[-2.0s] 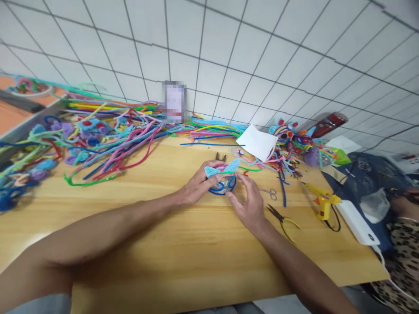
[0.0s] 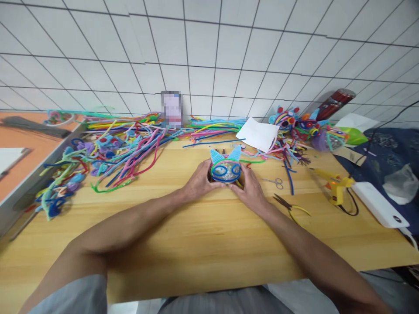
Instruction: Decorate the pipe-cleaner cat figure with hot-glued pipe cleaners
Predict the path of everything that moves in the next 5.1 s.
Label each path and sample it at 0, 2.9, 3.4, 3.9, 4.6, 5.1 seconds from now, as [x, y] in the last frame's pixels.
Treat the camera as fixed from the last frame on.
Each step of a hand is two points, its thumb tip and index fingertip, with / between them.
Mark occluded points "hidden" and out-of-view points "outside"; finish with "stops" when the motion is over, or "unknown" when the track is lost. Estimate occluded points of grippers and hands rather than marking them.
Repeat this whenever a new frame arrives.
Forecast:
left hand: [228, 186]/[221, 160] [262, 259]/[254, 221] [255, 208]/[256, 228] [257, 227]/[252, 241] [258, 231]/[251, 244] [258, 231]/[252, 244]

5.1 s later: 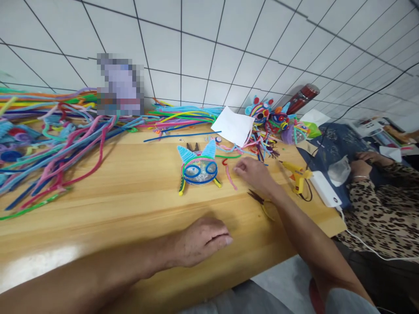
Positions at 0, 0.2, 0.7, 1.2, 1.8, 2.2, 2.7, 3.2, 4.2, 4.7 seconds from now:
short pink pipe cleaner: [229, 177] [228, 174] [225, 223] [229, 219] [223, 215] [220, 219] [210, 225] [213, 220] [218, 202] [223, 209]
left hand: [233, 239]/[227, 248] [233, 237]/[225, 249] [228, 219]/[219, 223] [233, 221]/[219, 226] [208, 219]/[197, 228] [201, 226]/[190, 233] [208, 226]/[198, 233] [211, 223]/[204, 232] [204, 212]/[198, 223] [216, 222]/[208, 230]
right hand: [236, 166]/[238, 168] [229, 172]/[233, 178] [227, 222]/[231, 225] [236, 216]/[235, 224] [238, 208]/[243, 217] [245, 211]/[249, 217] [218, 218]/[210, 226] [224, 214]/[214, 220] [232, 187]/[230, 191] [230, 198]/[235, 205]

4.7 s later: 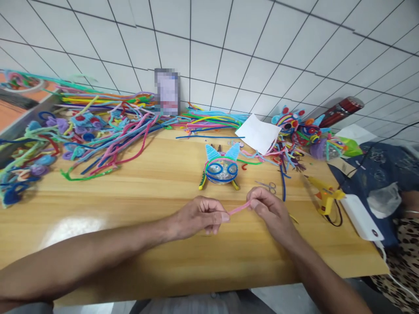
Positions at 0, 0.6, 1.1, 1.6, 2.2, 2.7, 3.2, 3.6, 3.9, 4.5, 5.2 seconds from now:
short pink pipe cleaner: [240, 208] [232, 207] [231, 188] [223, 161] stops
left hand: [233, 217]/[223, 225] [235, 208]/[223, 215] [219, 185]/[208, 194] [208, 160]/[213, 149] [218, 161]/[218, 158] [218, 162]/[219, 155] stops
right hand: [248, 200]/[251, 208] [236, 205]/[232, 208] [245, 182]/[241, 185] [238, 160]/[233, 160] [237, 163]/[231, 162] [240, 166]/[232, 165] stops

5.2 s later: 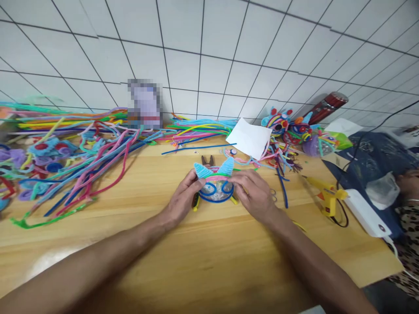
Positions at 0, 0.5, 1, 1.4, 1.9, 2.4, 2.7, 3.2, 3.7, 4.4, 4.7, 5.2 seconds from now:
short pink pipe cleaner: [217, 179] [218, 179] [218, 179] [218, 179] [218, 179] [219, 179] [218, 179] [219, 179] [218, 179] [224, 182] [240, 210] [255, 250]
left hand: [208, 179]/[212, 168] [207, 177]/[214, 168] [210, 180]/[213, 168] [210, 179]/[212, 168] [210, 179]/[212, 169] [210, 180]/[212, 169] [209, 180]/[211, 168] [209, 180]/[211, 168] [207, 179]/[213, 169] [201, 185]/[201, 165] [237, 217]/[238, 218] [246, 253]/[247, 264]
right hand: [237, 181]/[226, 182] [237, 182]/[225, 182] [237, 181]/[226, 182] [237, 181]/[226, 181] [234, 180]/[228, 181] [234, 179]/[232, 183] [234, 179]/[231, 182] [234, 178]/[232, 182] [234, 178]/[232, 182] [242, 182]/[238, 185] [245, 210]/[238, 216] [262, 246]/[259, 252]

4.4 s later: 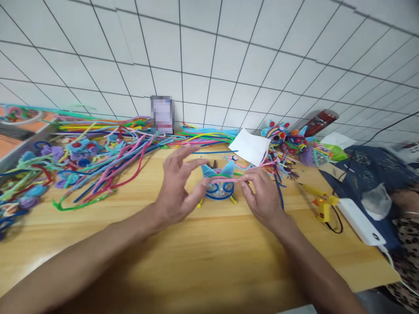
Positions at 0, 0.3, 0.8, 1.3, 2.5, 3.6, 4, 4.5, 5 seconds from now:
short pink pipe cleaner: [226, 180] [238, 201] [249, 231] [243, 247] [247, 251] [244, 222] [247, 225] [251, 233] [250, 233]
yellow-handled needle-nose pliers: [291, 229] [291, 229] [291, 229] [291, 229] [291, 229] [288, 237] [269, 243] [260, 241] [259, 242]
left hand: [207, 179]/[209, 163] [236, 206]/[236, 208] [241, 232]/[242, 241] [238, 243]/[238, 255] [245, 251]/[242, 257] [247, 227]/[240, 234] [250, 227]/[243, 233] [250, 236]/[252, 237] [253, 241]/[250, 243]
right hand: [241, 180]/[237, 183] [242, 202]/[237, 206] [255, 229]/[252, 233] [255, 252]/[251, 266] [255, 250]/[255, 259] [303, 238]/[276, 239] [267, 255]/[264, 237] [258, 252]/[259, 232] [258, 252]/[259, 232]

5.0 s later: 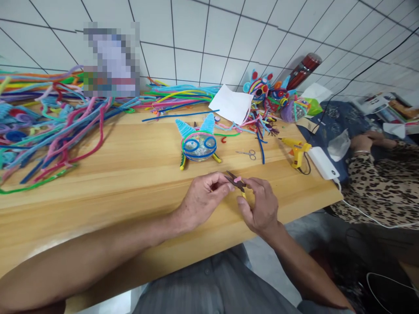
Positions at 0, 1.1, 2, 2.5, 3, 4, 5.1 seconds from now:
short pink pipe cleaner: [233, 181] [229, 180] [230, 187] [237, 185] [236, 185] [232, 187] [236, 189]
yellow-handled needle-nose pliers: [241, 187] [251, 186] [270, 174] stops
left hand: [236, 186]/[233, 190] [230, 185]/[226, 188] [231, 190]/[226, 193] [234, 193]/[231, 195] [235, 196]/[231, 200] [231, 190]/[232, 195] [228, 200]/[224, 185]
right hand: [241, 196]/[241, 178] [252, 191]/[247, 180] [231, 179]/[234, 186] [235, 178]/[239, 189] unknown

